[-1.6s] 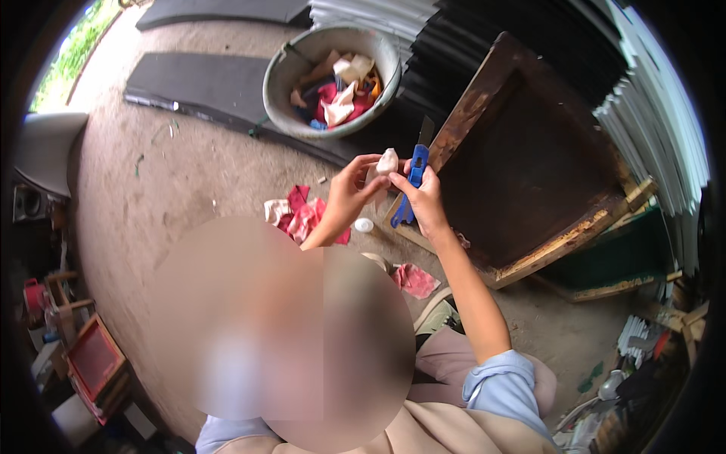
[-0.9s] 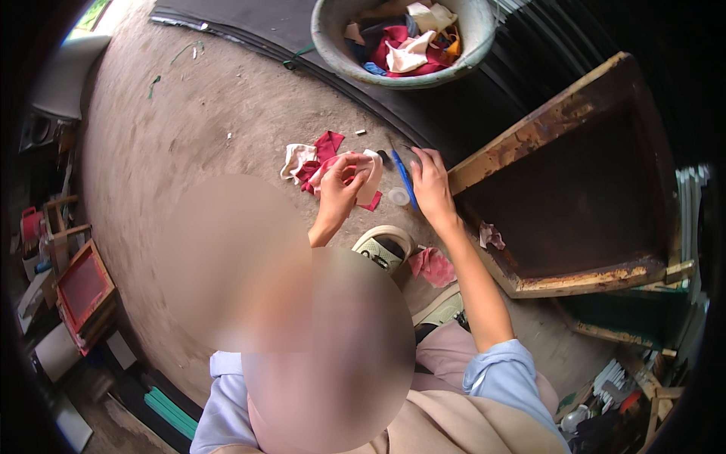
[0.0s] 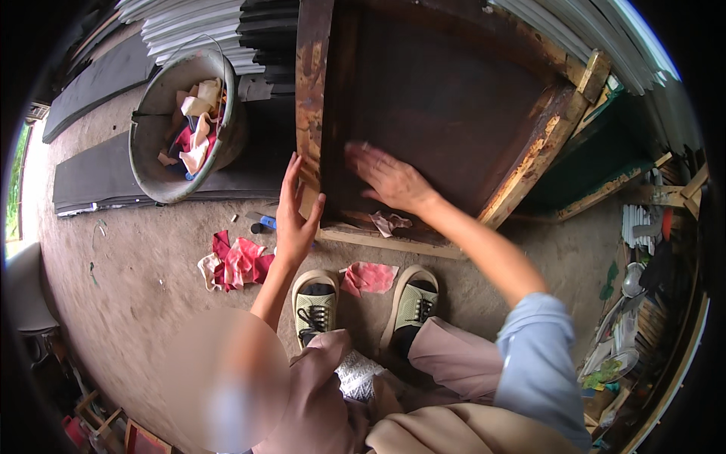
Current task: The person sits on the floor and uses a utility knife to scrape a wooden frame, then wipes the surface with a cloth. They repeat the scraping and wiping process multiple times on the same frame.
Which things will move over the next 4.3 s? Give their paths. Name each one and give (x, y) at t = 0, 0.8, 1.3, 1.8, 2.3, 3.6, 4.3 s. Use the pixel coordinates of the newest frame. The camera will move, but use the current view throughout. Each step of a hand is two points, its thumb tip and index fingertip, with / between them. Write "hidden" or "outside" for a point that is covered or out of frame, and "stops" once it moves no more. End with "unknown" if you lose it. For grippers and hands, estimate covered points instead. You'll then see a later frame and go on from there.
small white cloth scrap: (356, 152) (370, 144) (397, 184) (363, 183) (372, 171) (637, 284) (597, 344)
left hand: (323, 198)/(302, 160) (315, 195)/(304, 147) (312, 198)/(302, 151) (308, 194)/(304, 153) (317, 199)/(318, 161) (550, 214)/(528, 116) (562, 297)/(545, 279)
right hand: (363, 193)/(348, 161) (378, 175)/(365, 150) (412, 211)/(393, 188) (381, 200)/(361, 181) (386, 193)/(366, 174) (613, 174)/(592, 135) (598, 246)/(590, 231)

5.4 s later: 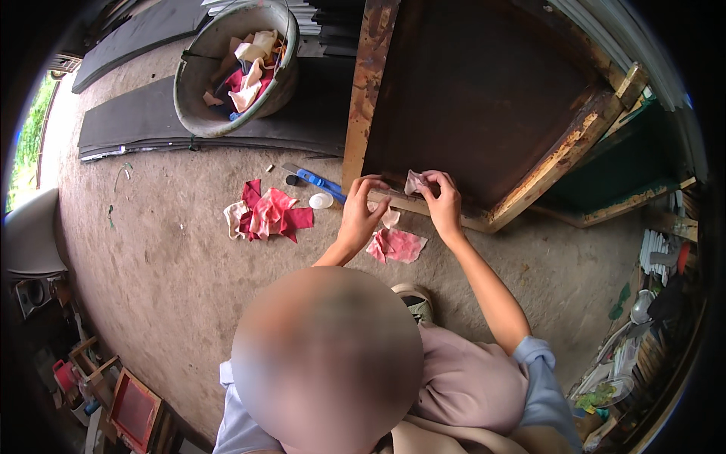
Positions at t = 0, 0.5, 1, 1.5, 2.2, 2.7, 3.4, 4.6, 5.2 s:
brown-stained rag: (416, 183) (425, 187) (385, 193) (372, 194) (382, 200) (382, 200) (439, 123) (406, 172) (389, 157)
small plastic bottle: (321, 201) (321, 201) (321, 201) (321, 201) (363, 218) (370, 217) (340, 225) stops
left hand: (388, 199)/(380, 183) (405, 172)/(406, 177) (388, 200)/(378, 190) (327, 212)/(307, 187) (362, 232)/(361, 206) (364, 231)/(365, 206) (351, 233)/(349, 208) (352, 177)/(353, 138) (348, 177)/(351, 139)
right hand: (420, 183)/(428, 181) (447, 189)/(451, 189) (400, 190)/(398, 187) (381, 188)/(374, 186) (388, 200)/(386, 201) (393, 205)/(388, 207) (445, 154)/(433, 132) (429, 185)/(410, 178) (409, 162)/(389, 149)

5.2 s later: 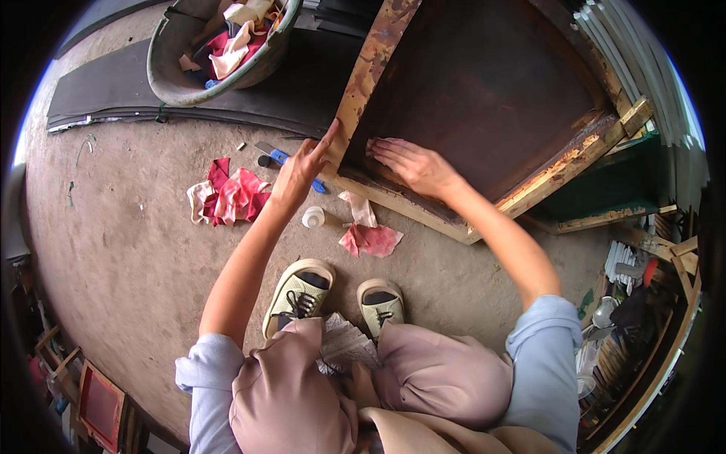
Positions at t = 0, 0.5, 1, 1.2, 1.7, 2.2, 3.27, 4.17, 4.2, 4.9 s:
small white cloth scrap: (358, 208) (358, 208) (358, 208) (358, 208) (358, 208) (358, 208) (358, 208) (405, 177) (426, 170) (490, 44)
brown-stained rag: (375, 148) (399, 105) (391, 140) (464, 92) (420, 159) (408, 154) (397, 171) (401, 180) stops
left hand: (326, 164)/(336, 124) (323, 166)/(333, 124) (325, 165)/(337, 124) (315, 167)/(325, 124) (325, 172)/(326, 126) (323, 174)/(325, 128) (319, 170)/(328, 127) (307, 161)/(299, 122) (308, 159)/(300, 120) (334, 137)/(335, 91)
right hand: (396, 155)/(377, 139) (400, 139)/(388, 110) (400, 161)/(386, 144) (467, 121)/(461, 95) (430, 179)/(421, 158) (414, 181)/(409, 153) (401, 195)/(393, 175) (422, 164)/(423, 162) (441, 152)/(440, 152) (466, 85)/(477, 46)

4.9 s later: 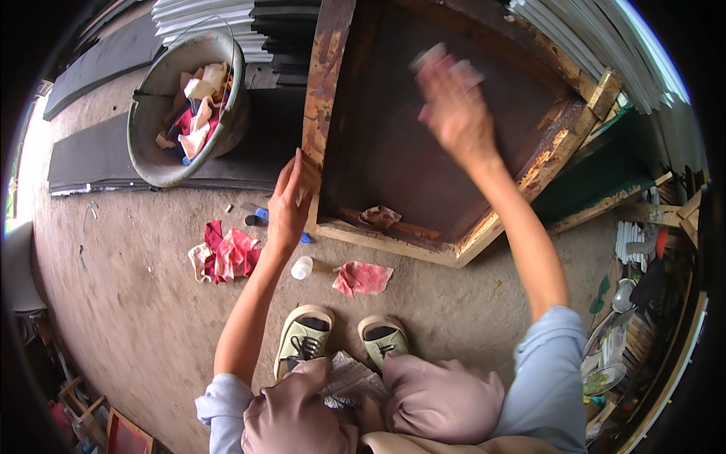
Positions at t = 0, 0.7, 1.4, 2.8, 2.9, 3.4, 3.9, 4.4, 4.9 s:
small white cloth scrap: (437, 66) (426, 57) (416, 103) (502, 80) (406, 74) (425, 75) (434, 106) (501, 159) (589, 256)
left hand: (309, 190)/(300, 149) (307, 189)/(306, 149) (304, 190)/(302, 149) (296, 190)/(299, 151) (294, 192)/(297, 152) (315, 203)/(294, 156) (314, 203)/(296, 155) (326, 175)/(310, 123) (572, 214)/(555, 206)
right hand: (424, 113)/(424, 72) (414, 88)/(407, 53) (362, 122)/(382, 77) (432, 78)/(488, 64) (356, 111)/(392, 69) (373, 111)/(412, 69) (389, 134)/(418, 97) (502, 158)/(501, 136) (610, 238)/(600, 216)

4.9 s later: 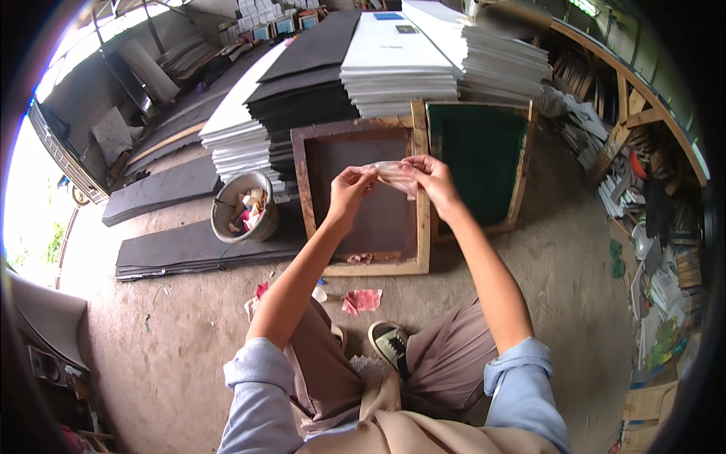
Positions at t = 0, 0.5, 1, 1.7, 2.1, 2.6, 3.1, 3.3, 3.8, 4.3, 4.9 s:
small white cloth scrap: (394, 176) (341, 226) (338, 253) (350, 260) stops
cream fabric piece: (250, 216) (250, 216) (250, 216) (250, 216) (258, 223) (229, 179) (261, 242) (275, 246) (286, 229) (283, 238) (301, 230)
left hand: (373, 170)/(370, 173) (331, 217)/(325, 211) (321, 265)/(322, 260) (254, 270)/(258, 264) (251, 276)/(253, 270) (221, 222)/(212, 215) (247, 215)/(257, 218) (272, 219)/(281, 224) (275, 226)/(277, 238) (279, 226)/(281, 222) (289, 213)/(286, 213)
right hand: (403, 164)/(402, 163) (351, 219)/(345, 207) (353, 252)/(354, 249) (277, 213)/(280, 213) (260, 222)/(260, 218) (228, 144)/(230, 143) (278, 200)/(283, 199) (278, 237)/(273, 225) (299, 202)/(297, 210) (293, 212)/(293, 216) (311, 221)/(307, 217)

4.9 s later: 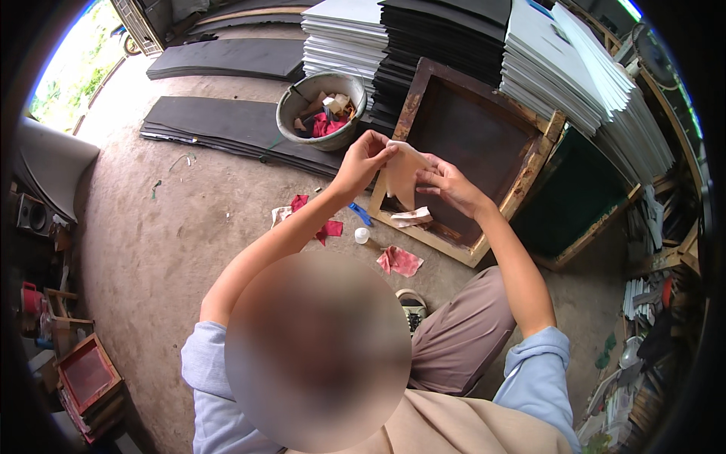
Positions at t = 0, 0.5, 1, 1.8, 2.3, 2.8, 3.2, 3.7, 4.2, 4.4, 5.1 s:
blue utility knife: (360, 212) (360, 212) (360, 212) (348, 204) (357, 191) (446, 115) (448, 134) (397, 163) (379, 175) (375, 189) (375, 190)
cream fabric piece: (403, 173) (408, 166) (388, 177) (319, 205) (322, 189) (393, 150) (371, 154) (357, 158) (363, 178) (363, 186) (365, 189)
left hand: (396, 147)/(390, 144) (411, 182)/(425, 151) (381, 175)/(380, 165) (319, 213)/(322, 204) (324, 194)/(325, 179) (393, 129)/(399, 118) (372, 134)/(382, 120) (359, 154)/(373, 134) (357, 171)/(379, 154) (355, 180)/(374, 166) (359, 187)/(379, 174)
right hand: (418, 168)/(408, 159) (416, 175)/(418, 148) (405, 167)/(410, 169) (353, 208)/(351, 196) (349, 188)/(358, 187) (422, 108)/(431, 101) (435, 138)/(433, 134) (400, 176)/(411, 169) (388, 185)/(393, 178) (387, 200)/(389, 191) (382, 203)/(386, 192)

